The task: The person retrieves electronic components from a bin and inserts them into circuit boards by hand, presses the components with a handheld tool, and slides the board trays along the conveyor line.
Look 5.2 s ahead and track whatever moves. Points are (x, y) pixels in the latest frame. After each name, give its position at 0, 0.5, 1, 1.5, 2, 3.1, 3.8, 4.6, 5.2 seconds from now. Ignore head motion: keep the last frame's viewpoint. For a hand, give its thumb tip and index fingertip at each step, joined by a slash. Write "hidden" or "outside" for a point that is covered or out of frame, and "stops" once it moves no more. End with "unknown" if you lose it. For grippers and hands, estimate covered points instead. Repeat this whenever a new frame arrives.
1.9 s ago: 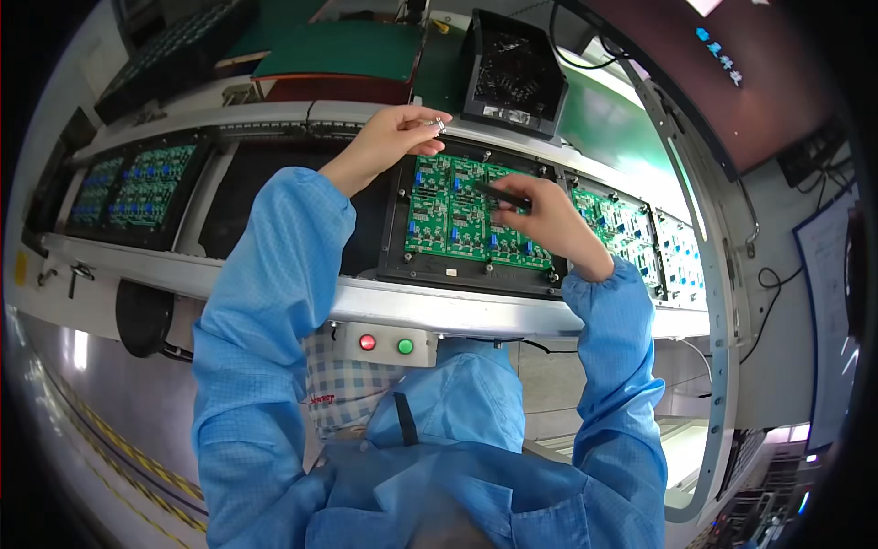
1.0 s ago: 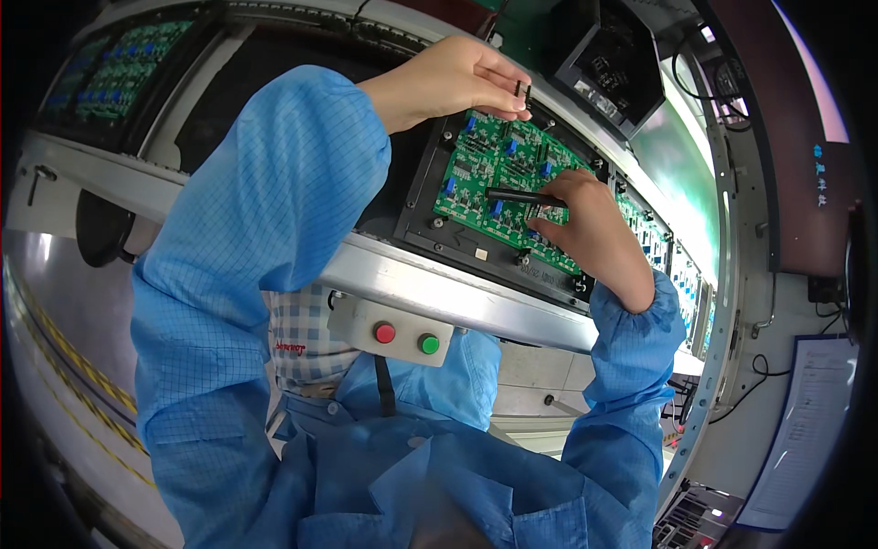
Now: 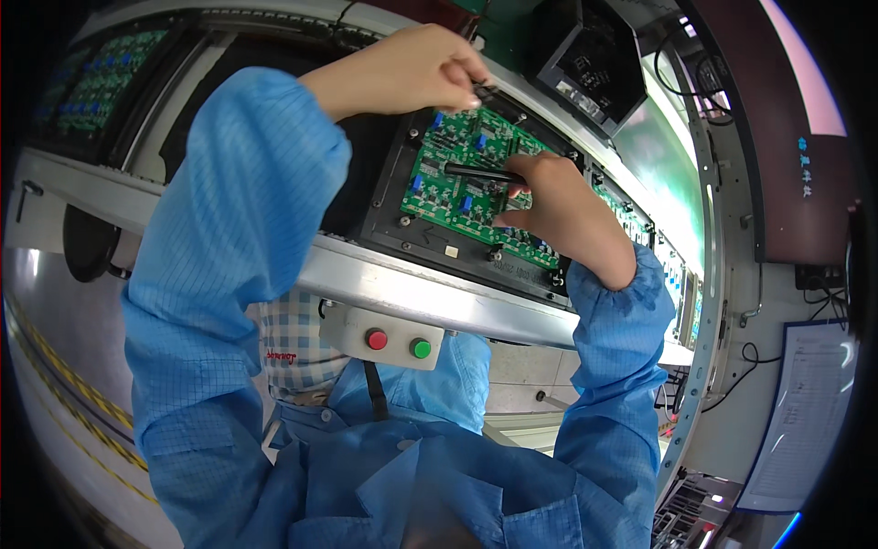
black pen-like tool: (483, 173) (568, 43) (546, 66) (508, 107) (446, 180) (464, 223) (532, 198) (523, 201) (500, 181)
small black pin connectors: (483, 93) (444, 175) (447, 189) hidden hidden hidden hidden hidden hidden
left hand: (473, 107)/(488, 80) (435, 186)/(440, 163) (433, 179)/(438, 171) (433, 186)/(436, 168) (457, 178)/(463, 164) (596, 99)/(597, 92) (584, 80)/(577, 77) (613, 84)/(608, 79) (550, 54)/(549, 39)
right hand: (506, 218)/(508, 179) (561, 62)/(572, 54) (583, 70)/(587, 67) (610, 82)/(609, 85) (477, 215)/(466, 191) (477, 230)/(468, 210) (524, 208)/(522, 186) (518, 207)/(520, 190) (518, 201)/(524, 190)

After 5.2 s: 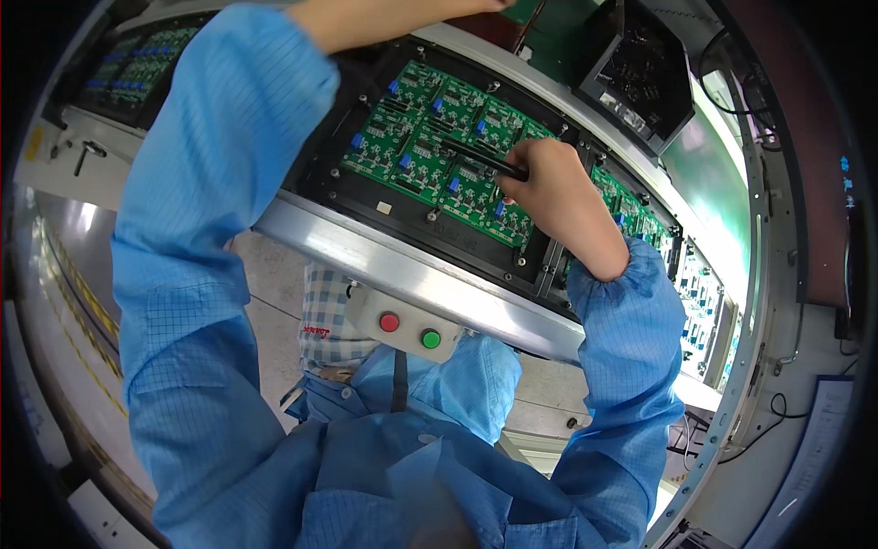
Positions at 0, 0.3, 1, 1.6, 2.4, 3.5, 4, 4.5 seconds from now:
black pen-like tool: (486, 159) (484, 157) (622, 61) (629, 79) (577, 178) (509, 253) (508, 250) (508, 238)
small black pin connector: hidden (359, 69) (355, 157) (351, 162) hidden hidden hidden hidden
left hand: (495, 7)/outside (347, 86)/(354, 63) (340, 158)/(351, 147) (346, 160)/(351, 153) (520, 71)/(521, 57) (647, 111)/(650, 107) (655, 112)/(658, 107) (670, 114)/(674, 111)
right hand: (504, 181)/(514, 171) (499, 180)/(510, 175) (627, 81)/(639, 71) (625, 94)/(627, 88) (582, 184)/(575, 169) (537, 225)/(520, 210) (539, 220)/(518, 206) (541, 219)/(519, 207)

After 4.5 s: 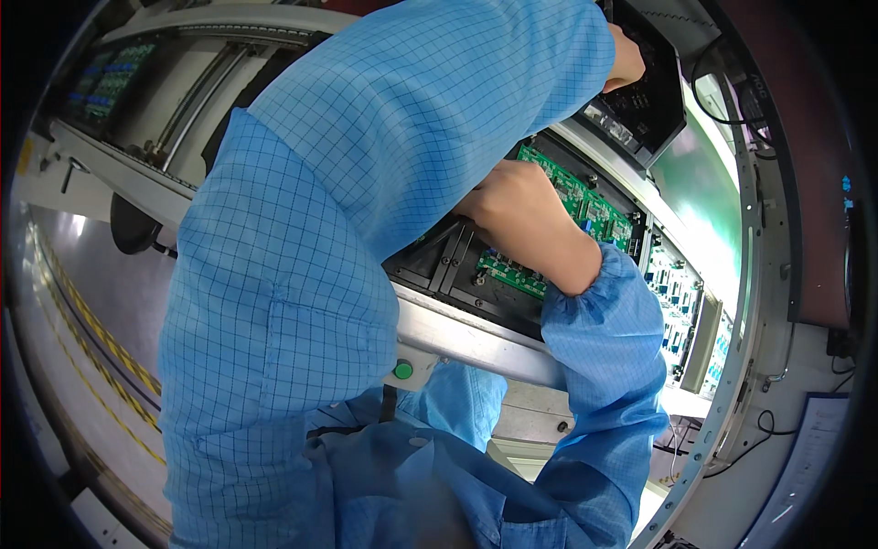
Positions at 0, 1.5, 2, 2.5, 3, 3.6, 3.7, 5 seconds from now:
black pen-like tool: (436, 237) (465, 234) (471, 230) (465, 228) (433, 212) (662, 66) (663, 68) (655, 104)
small black pin connector: hidden (290, 158) (287, 186) (290, 191) (328, 188) (343, 188) (342, 189) (330, 182)
left hand: (637, 98)/(641, 95) (272, 164)/(292, 142) (279, 192)/(277, 178) (282, 206)/(275, 187) (306, 197)/(307, 181) (327, 187)/(328, 178) (327, 186)/(327, 177) (313, 176)/(319, 166)
right hand: (474, 216)/(446, 203) (482, 207)/(454, 196) (477, 205)/(452, 192) (475, 200)/(449, 191) (478, 194)/(440, 178) (640, 74)/(652, 64) (646, 76)/(659, 67) (642, 111)/(647, 121)

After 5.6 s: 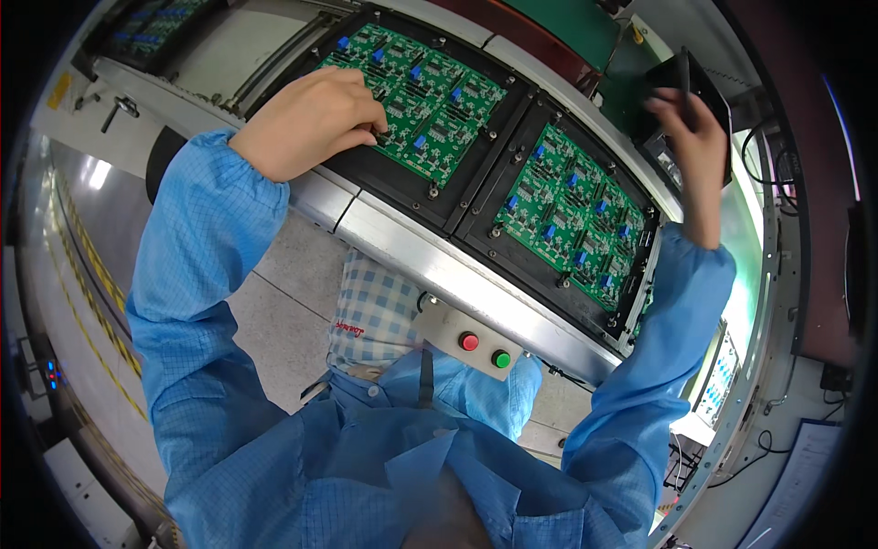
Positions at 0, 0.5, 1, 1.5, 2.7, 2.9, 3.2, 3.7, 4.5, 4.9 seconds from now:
black pen-like tool: (686, 91) (418, 131) (407, 122) (376, 124) (567, 343) (561, 342) (567, 334) (639, 242) hidden hidden
black tray of circuit boards with white label: (398, 100) (398, 100) (398, 100) (358, 92) (359, 91) (378, 98) (384, 102) (392, 106) (384, 98) (403, 91)
black tray of circuit boards: (571, 215) (571, 215) (571, 215) (545, 192) (545, 216) (562, 224) (568, 223) (565, 211) (563, 206) (561, 204)
black tray of circuit boards: (664, 299) (664, 299) (664, 299) (679, 317) (687, 325) (692, 326) (690, 315) (682, 309) (661, 296) (678, 306)
left hand: (367, 138)/(371, 126) (358, 133)/(358, 121) (309, 66)/(307, 49) (262, 47)/(266, 54) (265, 54)/(267, 62) (275, 60)/(272, 67) (282, 67)/(282, 71) (305, 71)/(309, 83) (302, 83)/(312, 86) (321, 40)/(310, 49)
right hand: (658, 101)/(659, 90) (418, 159)/(441, 146) (415, 146)/(437, 141) (404, 167)/(421, 151) (580, 331)/(587, 326) (579, 330)/(585, 323) (587, 321)/(592, 312) (636, 219)/(646, 192) (560, 36)/(569, 27) (582, 41)/(584, 37)

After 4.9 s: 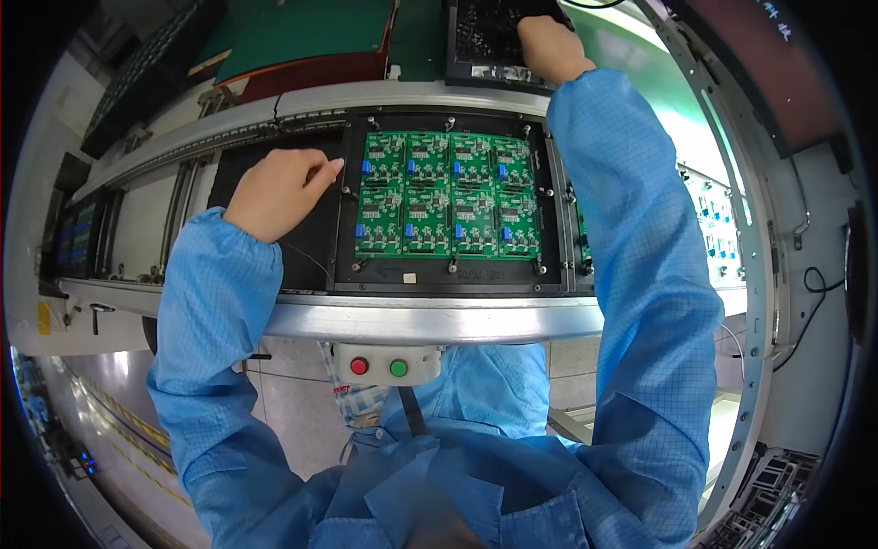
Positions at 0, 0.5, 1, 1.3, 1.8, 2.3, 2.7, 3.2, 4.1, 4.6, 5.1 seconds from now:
black pen-like tool: hidden hidden (652, 234) (628, 251) (622, 252) (616, 255) (675, 143) (674, 270) (684, 273) stops
small black pin connector: hidden hidden hidden hidden hidden (574, 64) (586, 246) hidden hidden hidden hidden
left hand: (336, 166)/(321, 178) (474, 53)/(472, 40) (480, 32)/(479, 29) (476, 32)/(476, 32) (485, 21)/(482, 21) (566, 67)/(567, 59) (587, 243)/(583, 239) (567, 241)/(561, 237) (558, 238)/(565, 241) (550, 238)/(558, 239) (545, 237)/(553, 236)
right hand: (537, 46)/(534, 40) (548, 42)/(544, 34) (652, 237)/(649, 219) (639, 262)/(633, 244) (636, 261)/(621, 243) (627, 266)/(630, 247) (674, 157)/(677, 138) (670, 254)/(678, 242) (678, 265)/(687, 244) (681, 266)/(689, 245) (682, 255)/(690, 245)

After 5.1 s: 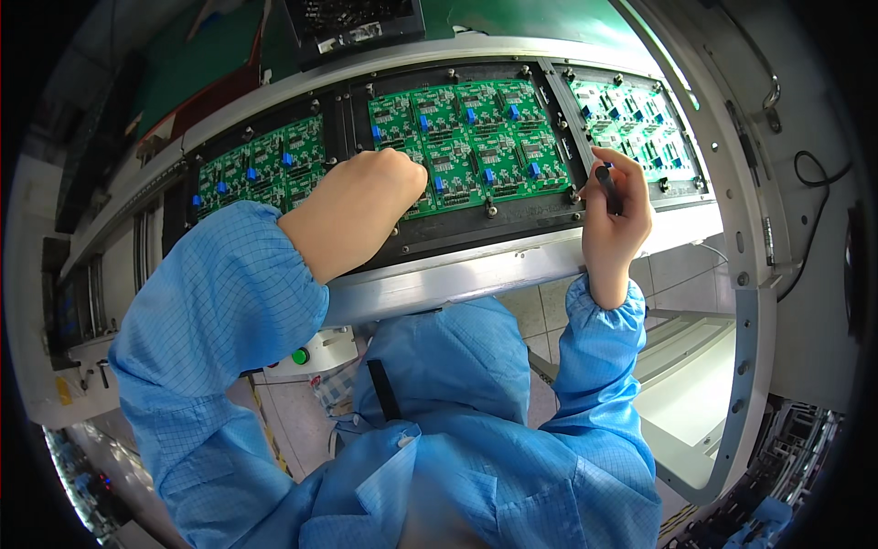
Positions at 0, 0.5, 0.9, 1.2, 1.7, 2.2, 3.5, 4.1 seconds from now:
black pen-like tool: (609, 189) (614, 191) (617, 190) (634, 191) (444, 87) (190, 112) (217, 94) (185, 163)
left hand: (384, 204)/(390, 200) (385, 205)/(386, 202) (391, 214)/(386, 212) (407, 219)/(403, 209) (169, 112)/(171, 138) (143, 162)/(147, 181) (154, 152)/(151, 183) (154, 150)/(159, 166)
right hand: (590, 168)/(595, 151) (597, 168)/(601, 151) (606, 177)/(605, 153) (618, 169)/(618, 153) (418, 75)/(409, 91) (183, 147)/(194, 129) (206, 134)/(219, 124) (181, 195)/(189, 180)

